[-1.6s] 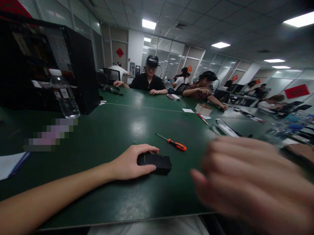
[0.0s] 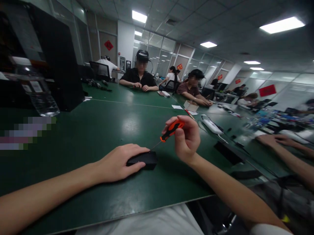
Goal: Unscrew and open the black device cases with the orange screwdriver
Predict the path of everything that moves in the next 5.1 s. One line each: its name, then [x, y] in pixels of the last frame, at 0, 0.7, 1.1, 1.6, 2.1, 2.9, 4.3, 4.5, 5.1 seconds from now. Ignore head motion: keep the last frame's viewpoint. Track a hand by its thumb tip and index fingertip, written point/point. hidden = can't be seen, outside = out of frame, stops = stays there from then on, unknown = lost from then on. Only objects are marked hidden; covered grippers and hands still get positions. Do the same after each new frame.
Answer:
orange and black screwdriver: [165, 136] [164, 133] [161, 129] [162, 131] [162, 131] [161, 131] [164, 134] [159, 139] [158, 139]
left hand: [145, 165]/[152, 153] [145, 165]/[152, 153] [145, 166]/[151, 153] [145, 166]/[152, 152] [140, 168]/[147, 145] [140, 168]/[147, 142] [141, 167]/[148, 147] [142, 167]/[148, 149] [142, 168]/[147, 151]
right hand: [178, 132]/[179, 120] [158, 137]/[170, 111] [157, 134]/[166, 108] [159, 140]/[169, 109] [159, 139]/[168, 109] [160, 138]/[167, 108] [161, 141]/[175, 112] [157, 147]/[171, 116] [154, 147]/[166, 118]

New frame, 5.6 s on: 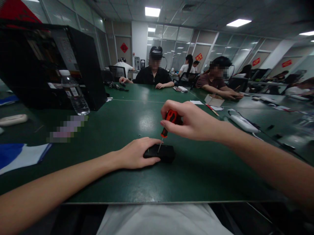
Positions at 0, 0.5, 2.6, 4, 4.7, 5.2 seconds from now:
orange and black screwdriver: [165, 132] [162, 136] hidden [199, 160] [196, 167] [193, 162]
left hand: [158, 161]/[163, 144] [158, 161]/[163, 145] [160, 166]/[163, 150] [163, 165]/[162, 151] [164, 169]/[161, 152] [164, 171]/[163, 153]
right hand: [162, 126]/[165, 122] [161, 132]/[157, 134] unknown

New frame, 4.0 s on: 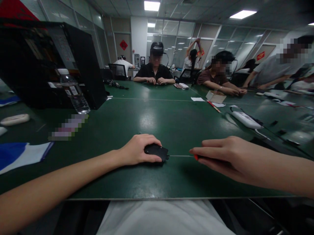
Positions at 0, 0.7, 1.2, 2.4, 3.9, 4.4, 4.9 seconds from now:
orange and black screwdriver: [197, 157] [194, 164] [191, 160] [173, 142] [176, 134] [178, 148] [178, 148]
black device case with green circuit board: [157, 156] [157, 157] [158, 157] [155, 156] [162, 152] stops
flat black case lid: [156, 151] [156, 152] [158, 153] [155, 151] [162, 146] stops
left hand: [162, 163]/[161, 149] [163, 167]/[161, 150] [164, 169]/[163, 151] [146, 157]/[151, 144] [157, 152]/[157, 141] [156, 152]/[157, 141] [156, 150]/[156, 140]
right hand: [202, 158]/[191, 160] [204, 180]/[189, 169] [200, 166]/[192, 160] [172, 147]/[170, 142] [177, 137]/[177, 136] [176, 157]/[169, 139] [173, 156]/[169, 144]

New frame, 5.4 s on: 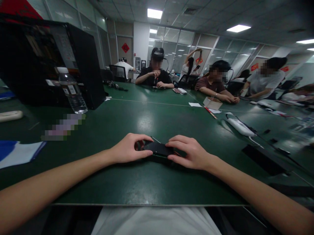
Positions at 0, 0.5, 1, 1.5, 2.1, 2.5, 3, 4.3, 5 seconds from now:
flat black case lid: [158, 148] [159, 149] [159, 150] [159, 150] [159, 149] [158, 147] [158, 142] stops
left hand: [152, 154]/[154, 143] [152, 155]/[154, 144] [151, 157]/[153, 145] [151, 157]/[152, 145] [151, 157]/[152, 145] [151, 151]/[154, 144] [149, 138]/[147, 147] [154, 160]/[158, 148] [153, 150]/[157, 145]
right hand: [169, 158]/[166, 148] [170, 158]/[166, 149] [169, 160]/[166, 150] [169, 160]/[165, 149] [169, 159]/[163, 149] [170, 153]/[164, 149] [171, 144]/[166, 144] [173, 148]/[163, 141] [172, 147]/[162, 139]

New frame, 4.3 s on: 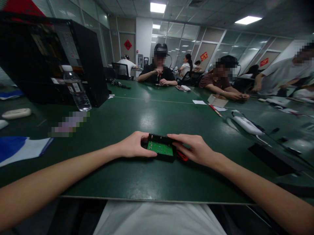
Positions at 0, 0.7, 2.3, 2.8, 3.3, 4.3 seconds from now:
black device case with green circuit board: [160, 150] [161, 151] [242, 128] [238, 131] stops
flat black case lid: [161, 139] [160, 138] [152, 130] [153, 135] [155, 137] [240, 127]
left hand: [157, 157]/[162, 145] [156, 147]/[160, 142] [147, 127]/[145, 124] [151, 137]/[153, 133] [153, 140]/[156, 137] [157, 158]/[163, 151]
right hand: [176, 145]/[166, 138] [175, 144]/[165, 136] [229, 123]/[241, 122] [180, 121]/[178, 122] [162, 140]/[162, 140] [238, 124]/[243, 125]

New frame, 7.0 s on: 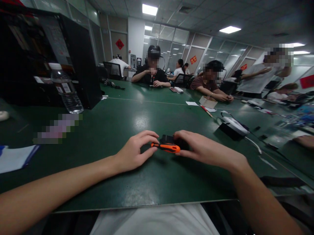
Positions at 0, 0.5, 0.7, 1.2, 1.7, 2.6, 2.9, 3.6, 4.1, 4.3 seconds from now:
orange and black screwdriver: [161, 146] [168, 140] [177, 129] [185, 141] [179, 132] [173, 127] [173, 128] [174, 138] [172, 185] [165, 193]
black device case: [167, 140] [158, 148] [158, 146] [158, 151] [158, 150] [158, 150] [158, 150] [153, 151] [159, 151] [159, 151]
left hand: [156, 149]/[160, 146] [160, 157]/[160, 140] [158, 152]/[160, 140] [156, 156]/[159, 146] [159, 156]/[161, 143] [161, 159]/[163, 146] [161, 159]/[162, 146] [162, 157]/[162, 150] [160, 157]/[164, 145] [161, 157]/[163, 145]
right hand: [178, 153]/[176, 142] [177, 134]/[173, 131] [182, 109]/[176, 120] [178, 119]/[176, 129] [178, 116]/[173, 119] [168, 128]/[169, 112] [170, 128]/[173, 111] [170, 150]/[166, 133] [159, 203]/[171, 185] [153, 203]/[166, 192]

